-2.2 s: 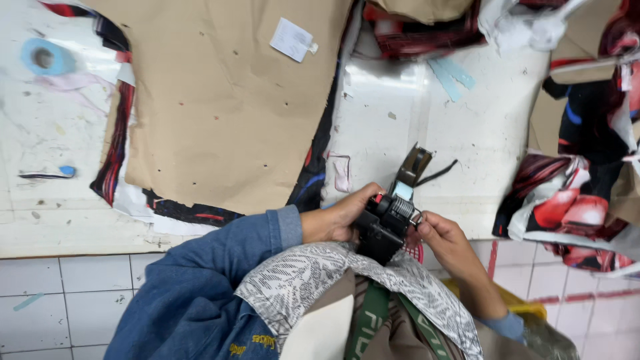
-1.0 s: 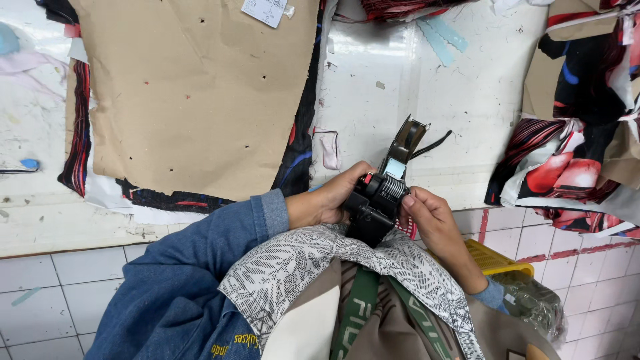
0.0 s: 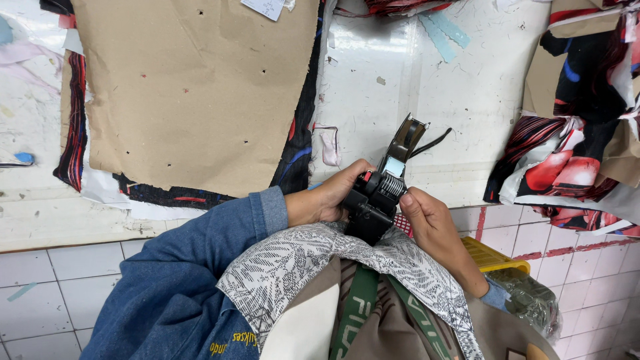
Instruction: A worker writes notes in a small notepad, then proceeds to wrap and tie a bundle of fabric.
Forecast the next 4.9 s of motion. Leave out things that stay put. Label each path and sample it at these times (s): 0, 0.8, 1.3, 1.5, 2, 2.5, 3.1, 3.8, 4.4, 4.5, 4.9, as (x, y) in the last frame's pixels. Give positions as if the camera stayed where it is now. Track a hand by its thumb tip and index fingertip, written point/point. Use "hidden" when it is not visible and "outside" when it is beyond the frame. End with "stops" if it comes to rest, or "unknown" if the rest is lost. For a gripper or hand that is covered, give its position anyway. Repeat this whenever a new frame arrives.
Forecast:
left hand: (375, 176)/(375, 193) (377, 174)/(377, 190) (377, 173)/(377, 188) (377, 174)/(376, 189) (377, 174)/(376, 189) (377, 175)/(377, 189) (377, 175)/(377, 190) (377, 173)/(376, 188) (378, 172)/(378, 184) (385, 168)/(381, 168) (363, 207)/(374, 151)
right hand: (408, 199)/(407, 226) (410, 192)/(402, 224) (408, 199)/(403, 217) (414, 195)/(401, 222) (413, 195)/(400, 223) (410, 201)/(403, 224) (411, 201)/(405, 223) (411, 199)/(400, 220) (405, 208)/(406, 218) (404, 211)/(407, 217) (413, 204)/(434, 165)

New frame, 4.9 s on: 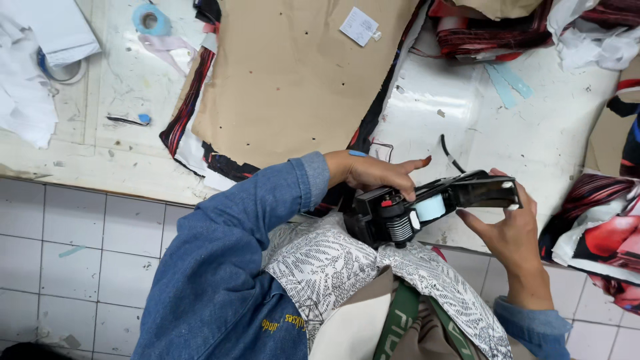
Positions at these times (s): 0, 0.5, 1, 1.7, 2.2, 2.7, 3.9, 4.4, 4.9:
black label gun: (420, 208) (449, 195) (489, 162) stops
small white paper note: (359, 26) (359, 26) (359, 26) (359, 26) (363, 36) (417, 125) (410, 134) stops
brown paper pattern: (295, 70) (295, 70) (295, 70) (288, 46) (295, 23) (307, 25) hidden hidden hidden
stack of cherry-print black fabric: (235, 168) (235, 168) (235, 168) (274, 189) (283, 191) (295, 199) (188, 122) stops
left hand: (414, 201)/(428, 164) (364, 148)/(344, 100) (301, 149)/(288, 112) (280, 145)/(281, 108) (355, 58)/outside (421, 119)/(450, 76) (250, 165)/(241, 123) (277, 216)/(286, 167) unknown
right hand: (459, 221)/(486, 184) (460, 242)/(471, 232) (479, 216)/(531, 210) (332, 144)/(357, 143) (326, 160)/(346, 163) (321, 170)/(333, 172) (335, 174)/(353, 165) (336, 191)/(332, 192) (310, 189)/(318, 171)

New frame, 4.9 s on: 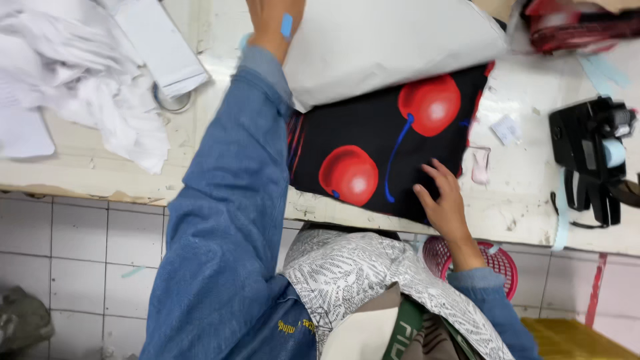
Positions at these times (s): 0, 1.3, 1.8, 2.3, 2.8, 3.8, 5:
large white paper sheet: hidden (389, 45) (389, 45) (394, 16) (373, 26) stops
stack of cherry-print black fabric: (380, 145) (387, 142) (385, 154) (384, 146) (382, 150) (354, 121) (366, 118)
right hand: (420, 191)/(427, 173) (421, 173)/(427, 160) (427, 195)/(432, 189) (427, 197)/(433, 188) (432, 215)/(428, 210) (353, 98)/(350, 103) (581, 203)/(580, 198)

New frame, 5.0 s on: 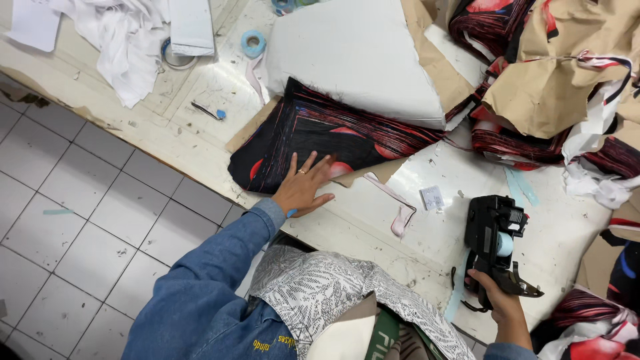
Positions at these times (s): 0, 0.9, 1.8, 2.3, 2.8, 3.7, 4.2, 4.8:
black label gun: (495, 243) (381, 211) (408, 217) (411, 211) (403, 204) (375, 197) (371, 200) (400, 191)
stack of cherry-print black fabric: (325, 135) (325, 135) (322, 147) (321, 148) (320, 149) (322, 147) (325, 151) (322, 146)
left hand: (333, 201)/(334, 166) (314, 161)/(309, 150) (328, 183)/(330, 168) (341, 198)/(336, 203) (338, 186)/(334, 189) (325, 166)/(322, 160) (321, 169)/(320, 161) (334, 189)/(328, 192)
right hand: (470, 276)/(473, 273) (355, 252)/(370, 248) (387, 247)/(396, 252) (391, 242)/(387, 257) (381, 220)/(381, 238) (375, 232)/(392, 227) (375, 226)/(395, 229) (378, 217)/(402, 231)

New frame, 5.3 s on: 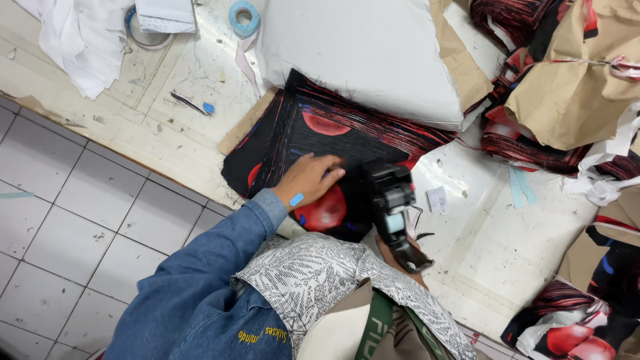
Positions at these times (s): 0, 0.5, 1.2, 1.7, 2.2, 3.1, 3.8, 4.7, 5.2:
black label gun: (393, 212) (393, 212) (398, 214) (414, 203) (379, 210) (415, 205) (413, 205) (381, 212) (414, 204)
left hand: (345, 177)/(342, 169) (323, 171)/(325, 159) (330, 175)/(328, 163) (344, 185)/(339, 180) (333, 174)/(334, 161) (338, 183)/(335, 179) (339, 186)/(335, 184) (331, 169)/(327, 155) (334, 177)/(335, 177)
right hand: (382, 235)/(398, 239) (467, 270)/(483, 277) (404, 258)/(415, 259) (375, 242)/(403, 251) (424, 255)/(435, 258) (381, 235)/(399, 242) (379, 237)/(394, 248) (420, 264)/(428, 267) (385, 234)/(404, 239)

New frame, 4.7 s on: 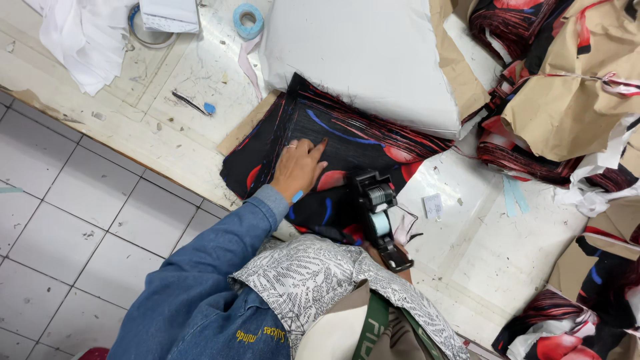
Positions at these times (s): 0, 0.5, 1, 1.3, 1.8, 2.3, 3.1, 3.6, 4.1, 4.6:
black label gun: (378, 216) (411, 210) (388, 209) (401, 208) (376, 213) (413, 204) (421, 211) (377, 210) (407, 207) (375, 208)
left hand: (330, 172)/(327, 158) (333, 179)/(334, 179) (331, 172)/(331, 167) (338, 180)/(337, 177) (321, 169)/(321, 155) (338, 187)/(338, 182) (341, 195)/(338, 189) (329, 172)/(329, 159) (334, 188)/(331, 183) (328, 177)/(327, 168)
right hand: (415, 269)/(422, 272) (381, 238)/(399, 243) (370, 245)/(382, 251) (381, 233)/(391, 255) (373, 237)/(393, 249) (376, 226)/(386, 244) (389, 239)/(388, 252) (366, 241)/(372, 243) (374, 236)/(378, 247) (359, 239)/(368, 244)

